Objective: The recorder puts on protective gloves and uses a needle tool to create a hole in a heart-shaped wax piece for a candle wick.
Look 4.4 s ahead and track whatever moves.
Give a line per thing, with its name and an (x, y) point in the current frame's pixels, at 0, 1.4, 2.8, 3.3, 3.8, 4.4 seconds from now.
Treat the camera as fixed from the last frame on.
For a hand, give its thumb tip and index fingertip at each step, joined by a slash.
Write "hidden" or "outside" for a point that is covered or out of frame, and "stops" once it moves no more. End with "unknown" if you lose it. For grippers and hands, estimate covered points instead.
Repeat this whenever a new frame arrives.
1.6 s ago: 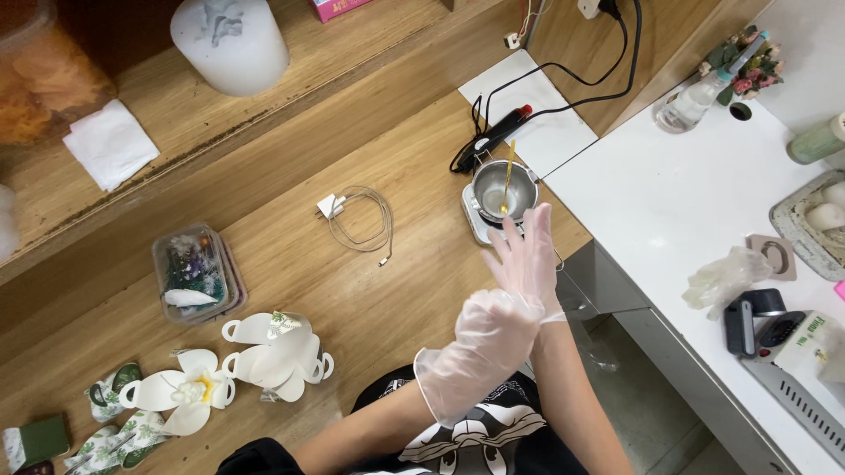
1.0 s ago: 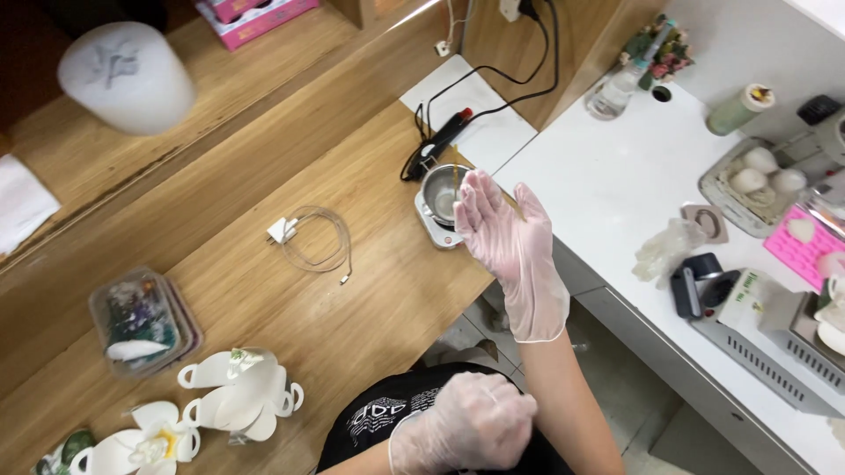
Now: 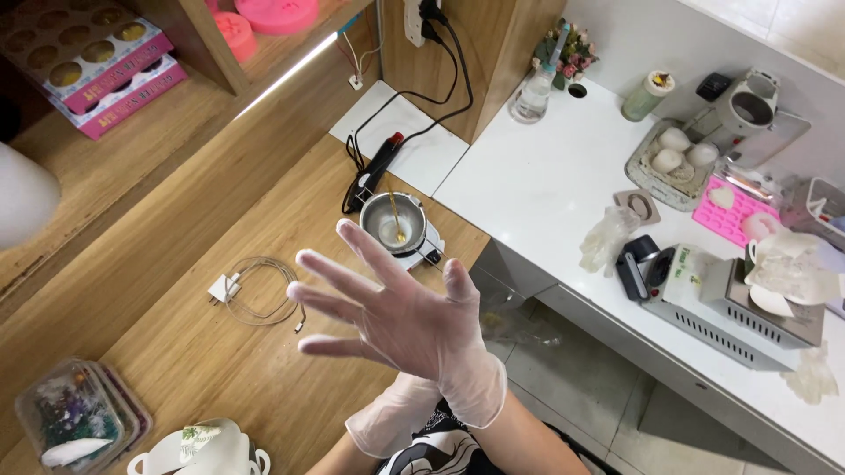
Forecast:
translucent silicone heart mold: (673, 139) (673, 139) hidden (577, 111) (405, 201) (374, 258)
white heart-shaped wax piece: hidden hidden hidden hidden (401, 211) (378, 260)
left hand: (430, 324)/(442, 326) (593, 327)/(589, 314) unknown
right hand: (450, 240)/(345, 225) (583, 188)/(575, 201) (652, 141)/(679, 133) (549, 135)/(577, 120) (408, 225)/(412, 193) (392, 234)/(392, 242)

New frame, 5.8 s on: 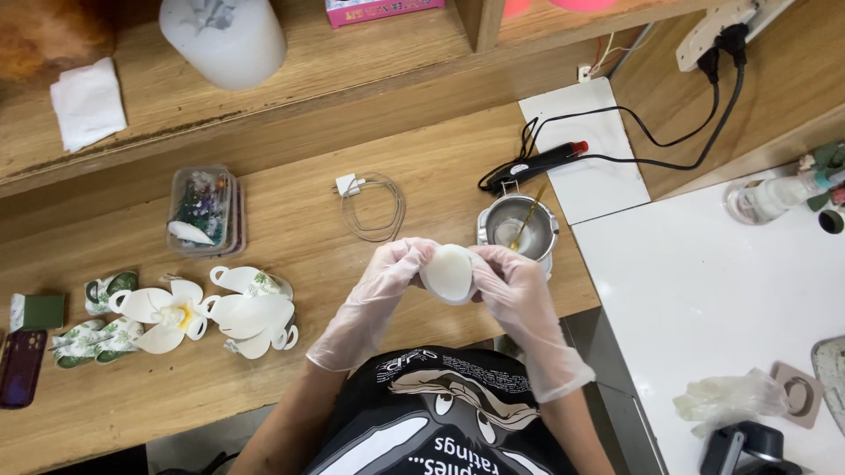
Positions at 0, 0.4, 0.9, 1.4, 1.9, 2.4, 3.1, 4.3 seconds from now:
translucent silicone heart mold: (450, 273) (431, 247) (452, 238) (446, 260) (452, 256) (444, 276) (446, 266) (409, 285)
white heart-shaped wax piece: (450, 272) (430, 245) (450, 234) (445, 259) (455, 250) (452, 259) (496, 230) (491, 251)
left hand: (427, 244)/(440, 261) (419, 243)/(430, 241) (425, 226)/(449, 225) (425, 237)/(444, 239) (450, 274)/(446, 228) (427, 269)/(444, 244) (441, 269)/(446, 239) (464, 226)/(510, 228)
right hand: (472, 262)/(463, 256) (442, 263)/(454, 237) (481, 256)/(473, 230) (461, 279)/(447, 240) (486, 276)/(455, 233) (468, 283)/(454, 239) (512, 249)/(504, 232) (481, 283)/(516, 225)

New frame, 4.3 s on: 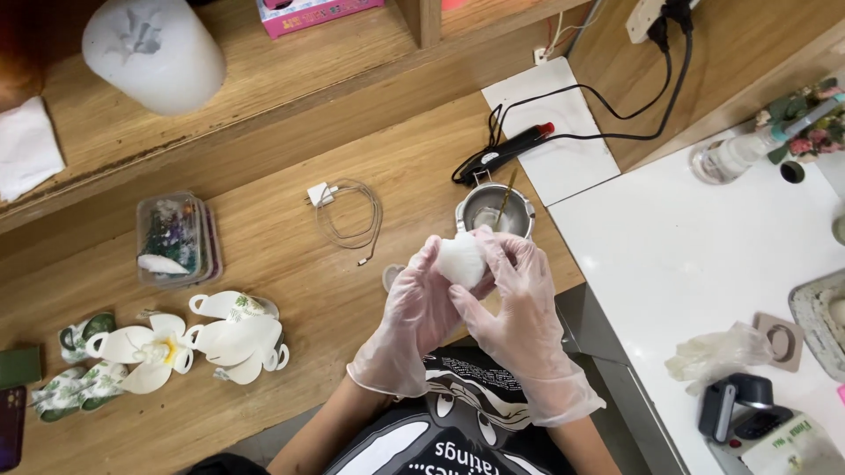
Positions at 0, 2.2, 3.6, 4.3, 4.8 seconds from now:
white heart-shaped wax piece: (461, 260) (504, 272) hidden (343, 339) (359, 319)
white candle wick: hidden hidden (476, 329) (376, 320) (392, 294)
left hand: (430, 238)/(475, 231) (514, 261)/(510, 265) (461, 339)/(464, 319) (335, 309)/(355, 303) (347, 288)/(366, 287)
right hand: (456, 294)/(480, 231) outside (493, 331)/(482, 332) (410, 330)/(400, 321) (432, 293)/(431, 298)

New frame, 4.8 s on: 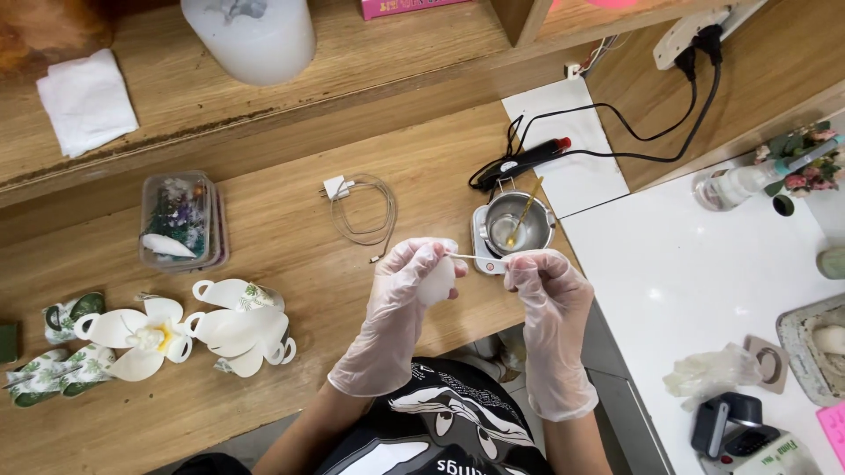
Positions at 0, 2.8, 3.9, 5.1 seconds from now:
white heart-shaped wax piece: (437, 278) hidden hidden (390, 254)
white candle wick: (475, 257) hidden hidden (415, 261)
wooden-handled needle tool: hidden outside (490, 321) (425, 371)
right hand: (520, 260)/(514, 266) outside (488, 330)/(472, 332) (419, 371)/(411, 370)

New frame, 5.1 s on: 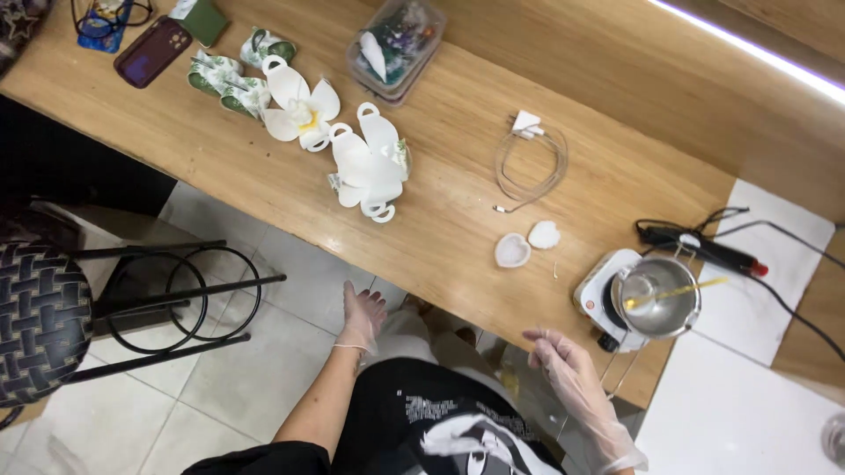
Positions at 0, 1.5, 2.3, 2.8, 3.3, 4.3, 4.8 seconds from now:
wooden-handled needle tool: (539, 348) (509, 368) (659, 342) (571, 287) (534, 289) (531, 285) (719, 296)
black heat gun with red nozzle: (704, 248) (704, 248) (704, 248) (704, 248) (713, 207) (748, 270) outside
left hand: (346, 281)/(368, 288) (352, 275)/(384, 279) (649, 336)/(652, 359) (572, 276)/(570, 310) (530, 275)/(537, 308) (526, 273)/(529, 306) (696, 292)/(689, 310)
right hand: (541, 345)/(527, 338) (507, 372)/(497, 376) (666, 346)/(656, 335) (779, 280)/(800, 235) (759, 228)/(765, 224) (764, 291)/(770, 290) outside

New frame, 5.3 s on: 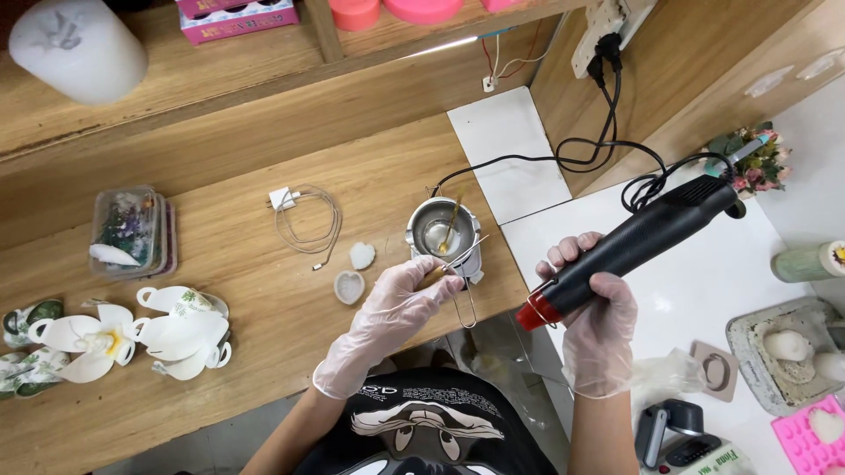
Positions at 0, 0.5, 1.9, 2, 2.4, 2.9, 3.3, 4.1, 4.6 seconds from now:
wooden-handled needle tool: (452, 261) (478, 278) (471, 274) (476, 282) (493, 293) (486, 295) (489, 297) (502, 293) (483, 350)
black heat gun with red nozzle: (631, 248) (535, 227) (681, 276) (666, 302) (645, 305) (632, 303) (641, 299) (661, 298) (720, 324)
left hand: (457, 281)/(456, 281) (499, 326)/(483, 281) (458, 291)/(456, 278) (469, 291)/(461, 288) (489, 304)/(478, 302) (483, 309)/(475, 297) (486, 309)/(475, 309) (502, 309)/(485, 295) (490, 361)/(485, 363)
right hand: (598, 276)/(589, 245) (490, 277)/(508, 243) (645, 299)/(671, 254) (624, 318)/(662, 272) (592, 323)/(645, 284) (581, 321)/(631, 284) (588, 318)/(640, 280) (609, 316)/(662, 282) (667, 327)/(721, 307)

